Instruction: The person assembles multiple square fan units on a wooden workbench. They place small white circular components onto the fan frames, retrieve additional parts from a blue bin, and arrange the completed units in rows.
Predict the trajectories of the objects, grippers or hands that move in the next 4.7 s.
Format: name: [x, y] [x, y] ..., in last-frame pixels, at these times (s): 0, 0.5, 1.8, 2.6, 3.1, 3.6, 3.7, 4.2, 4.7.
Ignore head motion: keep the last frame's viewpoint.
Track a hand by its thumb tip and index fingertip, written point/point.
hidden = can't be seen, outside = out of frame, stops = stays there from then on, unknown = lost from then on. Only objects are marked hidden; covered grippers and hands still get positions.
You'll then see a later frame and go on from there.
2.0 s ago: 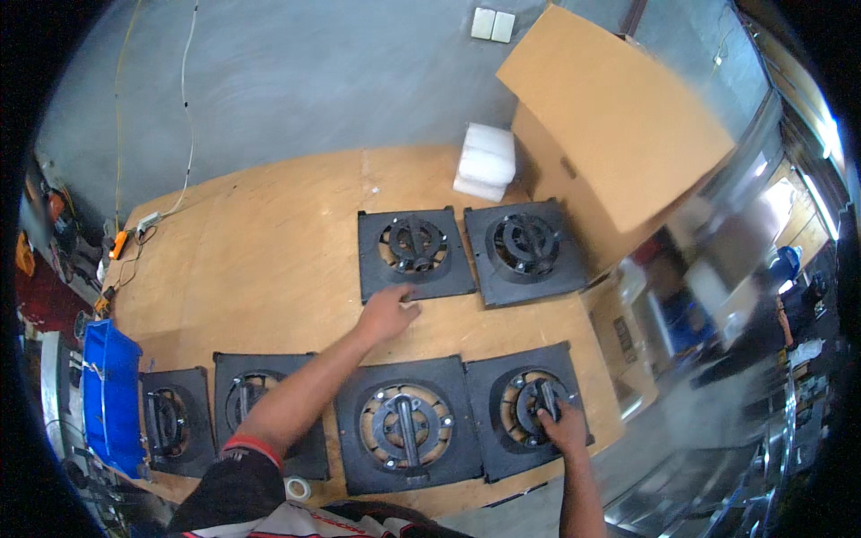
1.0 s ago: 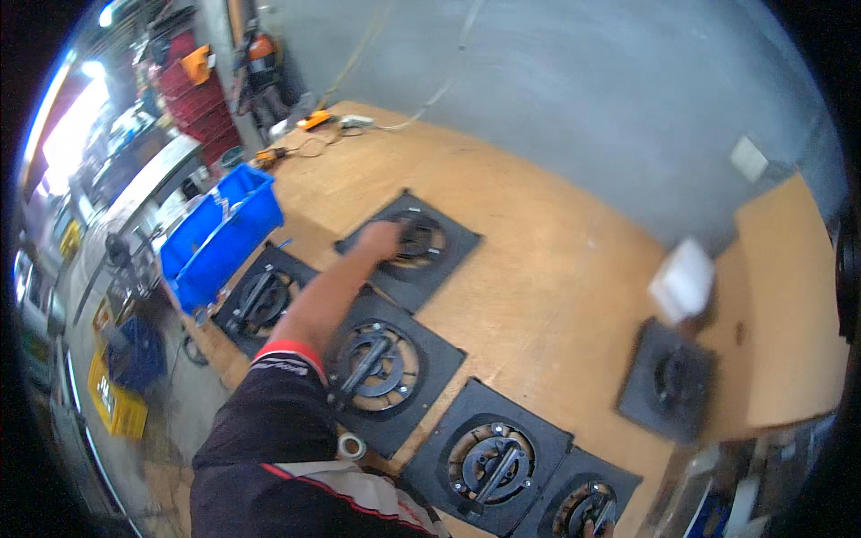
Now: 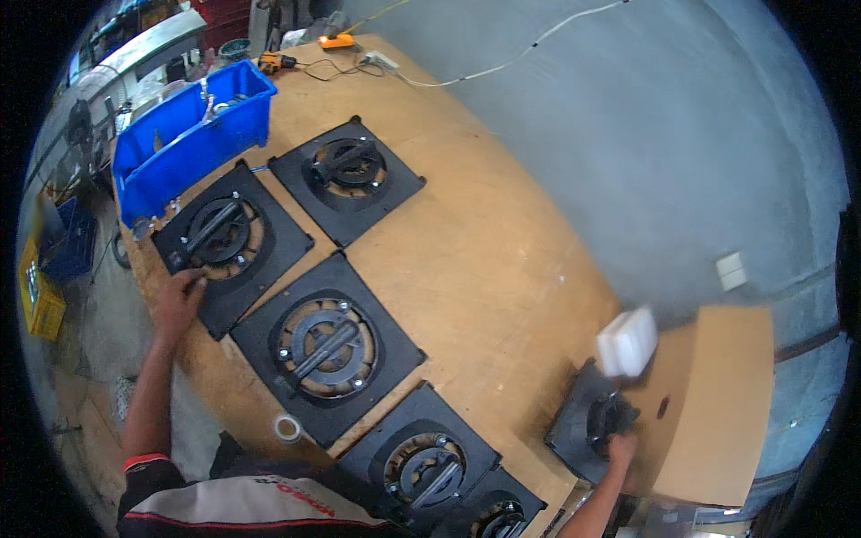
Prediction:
black square fan unit: [596, 421] [495, 320] [434, 267] stops
black square fan unit: hidden [585, 427] [567, 413] [503, 366] stops
black square fan unit: [231, 245] [231, 245] [231, 245] [231, 245] [231, 245] [222, 235] [221, 234] [239, 225] [239, 226]
left hand: [204, 283]/[203, 274] [303, 358]/[305, 337] [292, 370]/[296, 342] [298, 372]/[306, 351] [161, 234]/[169, 224] [170, 263]/[178, 251] [167, 276]/[176, 264] [183, 269]/[192, 257] [172, 264]/[178, 244]
right hand: [608, 436]/[615, 432] [512, 330]/[522, 325] [561, 431]/[574, 430] [506, 399]/[529, 390] [411, 469]/[442, 460] [210, 305]/[226, 288] [204, 296]/[222, 276] [218, 273]/[234, 245] [216, 260]/[236, 245]

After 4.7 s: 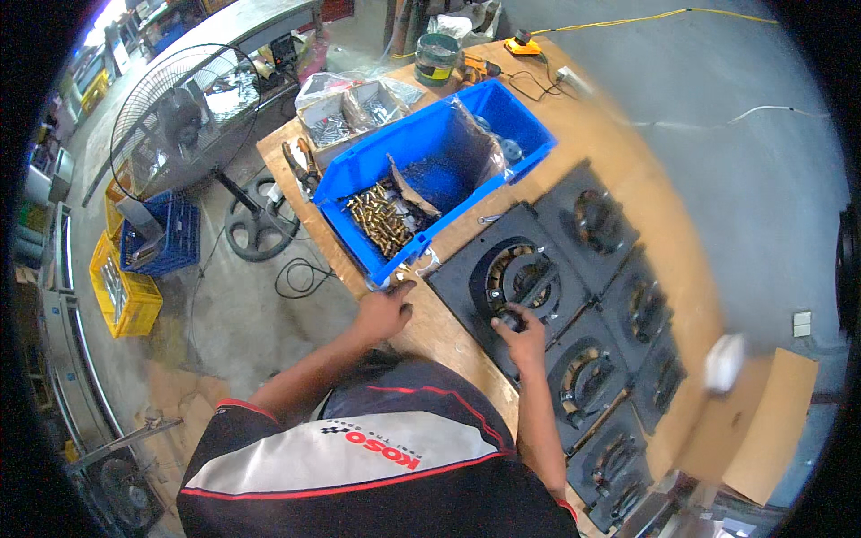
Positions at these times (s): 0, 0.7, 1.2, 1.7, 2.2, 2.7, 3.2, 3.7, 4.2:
left hand: [406, 313]/[408, 289] [394, 310]/[397, 290] [382, 292]/[385, 271] [443, 312]/[455, 286] [516, 342]/[545, 303] [503, 336]/[525, 308] [502, 340]/[523, 315] [506, 345]/[527, 315] [378, 200]/[376, 187]
right hand: [496, 324]/[510, 306] [489, 327]/[502, 313] [483, 345]/[510, 314] [510, 382]/[523, 368] [562, 389]/[595, 384] [545, 385]/[572, 379] [612, 489]/[623, 500] [604, 400]/[636, 379] [517, 391]/[526, 377]

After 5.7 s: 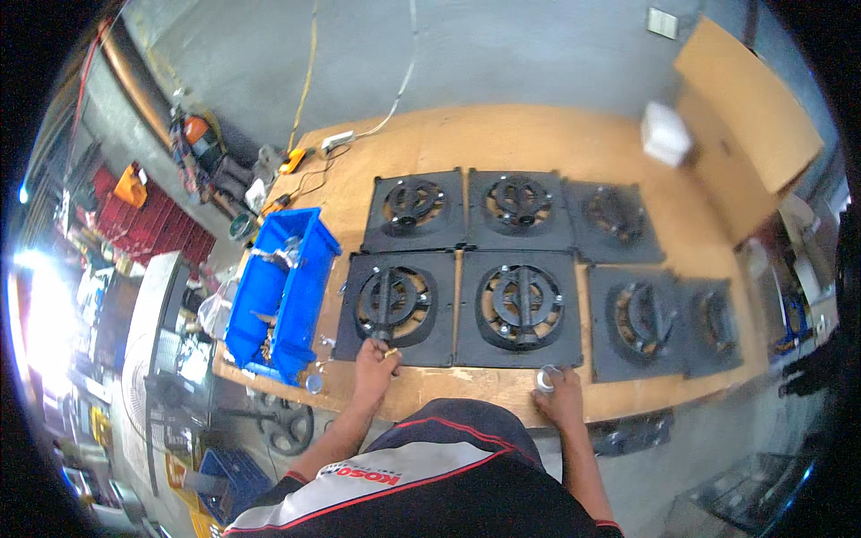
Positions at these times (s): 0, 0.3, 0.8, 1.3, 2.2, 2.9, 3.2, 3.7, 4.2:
white tape roll: [546, 379] [548, 377] [538, 378] [544, 373] [533, 374] [514, 365] [507, 364] [516, 381] [510, 376]
small brass fitting: [391, 354] [430, 341] [464, 351] [499, 361] [506, 371] [492, 378] [492, 381] [494, 367] [493, 378]
left hand: [398, 352]/[385, 348] [433, 338]/[423, 337] [464, 356]/[469, 343] [499, 373]/[506, 349] [504, 385]/[515, 365] [488, 393]/[511, 353] [482, 396]/[500, 358] [488, 381]/[496, 362] [483, 384]/[488, 370]
right hand: [536, 394]/[549, 370] [535, 390]/[546, 368] [531, 382]/[537, 376] [519, 390]/[536, 381] [509, 390]/[530, 385] [509, 372]/[510, 358] [496, 378]/[495, 364] [504, 372]/[511, 352] [501, 371]/[502, 358]

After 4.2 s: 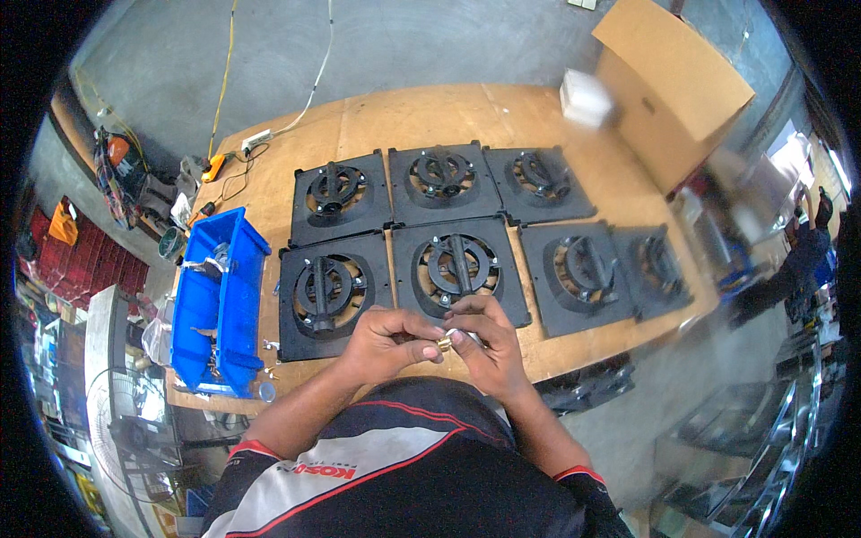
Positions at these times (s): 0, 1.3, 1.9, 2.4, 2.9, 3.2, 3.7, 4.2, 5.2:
white tape roll: [461, 335] [470, 330] [444, 316] [449, 327] [449, 348] [454, 317] [450, 313] [444, 305] [433, 332]
small brass fitting: [444, 344] hidden [442, 354] [431, 325] [436, 329] [437, 336] [438, 348] [437, 350] [415, 320]
left hand: [435, 352]/[437, 337] [443, 357]/[442, 348] [431, 362]/[435, 352] [428, 329]/[428, 314] [433, 332]/[437, 314] [437, 348]/[422, 275] [430, 357]/[424, 292] [428, 360]/[429, 303] [408, 326]/[403, 315]
right hand: [450, 336]/[448, 324] [474, 379]/[454, 331] [447, 355]/[429, 324] [444, 352]/[456, 347] [451, 378]/[437, 360] [469, 354]/[437, 316] [454, 347]/[434, 308] [446, 338]/[437, 307] [427, 353]/[435, 349]

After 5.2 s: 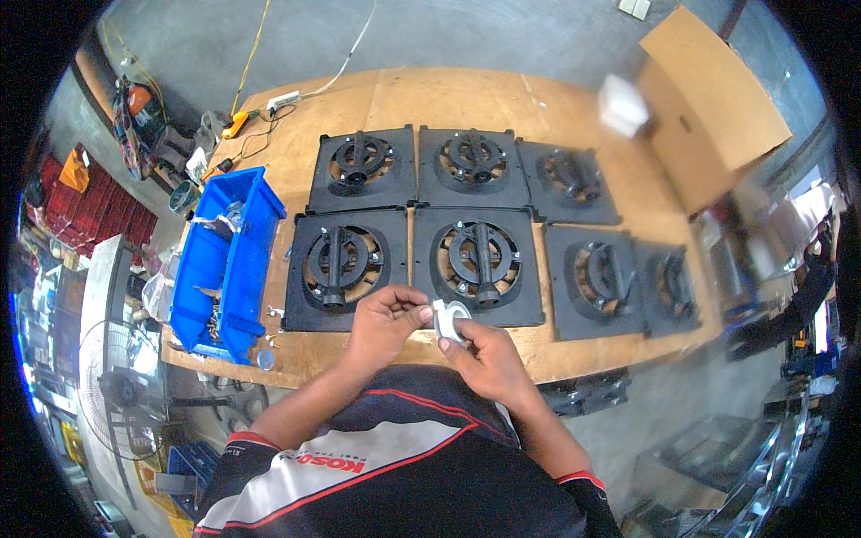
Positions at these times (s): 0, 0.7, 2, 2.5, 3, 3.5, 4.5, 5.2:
white tape roll: [452, 321] [466, 337] [448, 310] [451, 323] [447, 333] [465, 309] [424, 305] [356, 337]
small brass fitting: [435, 307] [447, 322] [435, 337] [427, 315] [435, 310] [451, 339] [411, 326] [332, 329]
left hand: [427, 311]/[423, 300] [442, 327]/[437, 311] [423, 339]/[406, 327] [419, 315]/[399, 309] [428, 316]/[416, 309] [445, 346]/[432, 334] [409, 340]/[410, 315] [330, 340]/[330, 322]
right hand: [444, 342]/[451, 339] [466, 354]/[455, 342] [445, 348]/[436, 315] [444, 346]/[445, 334] [447, 356]/[441, 347] [459, 330]/[449, 309] [415, 332]/[412, 304] [339, 330]/[344, 320]

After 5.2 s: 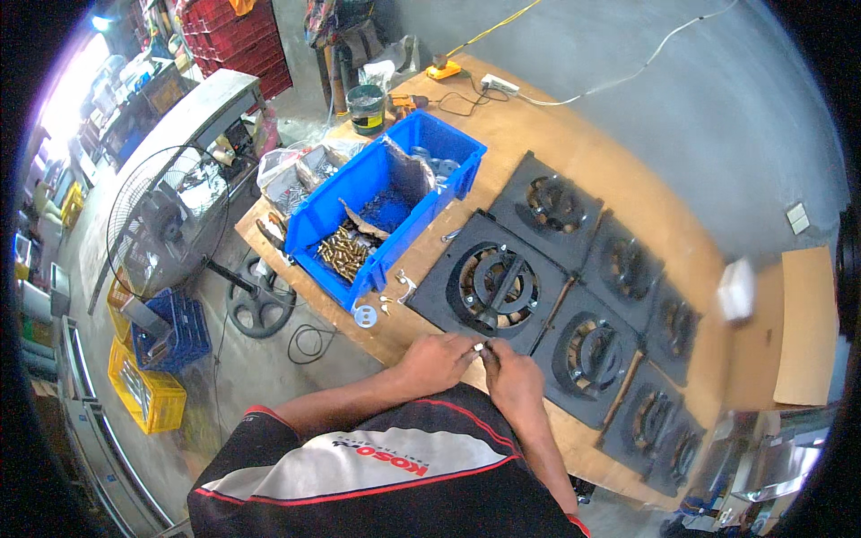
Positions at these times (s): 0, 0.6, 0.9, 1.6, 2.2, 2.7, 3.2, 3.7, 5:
white tape roll: [500, 372] [439, 358] [480, 337] [482, 358] [483, 369] [478, 360] [480, 355] [473, 335] [490, 319]
small brass fitting: [479, 348] [457, 309] [442, 276] [426, 287] stops
small brass fitting: hidden hidden hidden hidden hidden hidden hidden [387, 268] [469, 346]
left hand: [473, 357]/[479, 340] [453, 321]/[456, 310] [437, 286]/[443, 278] [387, 258]/[392, 242] [346, 271]/[354, 262] [342, 278]/[354, 271] [345, 281]/[351, 277] [380, 278]/[392, 259] [462, 354]/[482, 331]
right hand: [485, 354]/[490, 346] [445, 358]/[449, 357] [477, 347]/[478, 348] [483, 364]/[484, 367] [482, 372]/[483, 375] [478, 365]/[479, 366] [477, 362]/[479, 364] [472, 347]/[467, 346] [474, 351]/[470, 336]

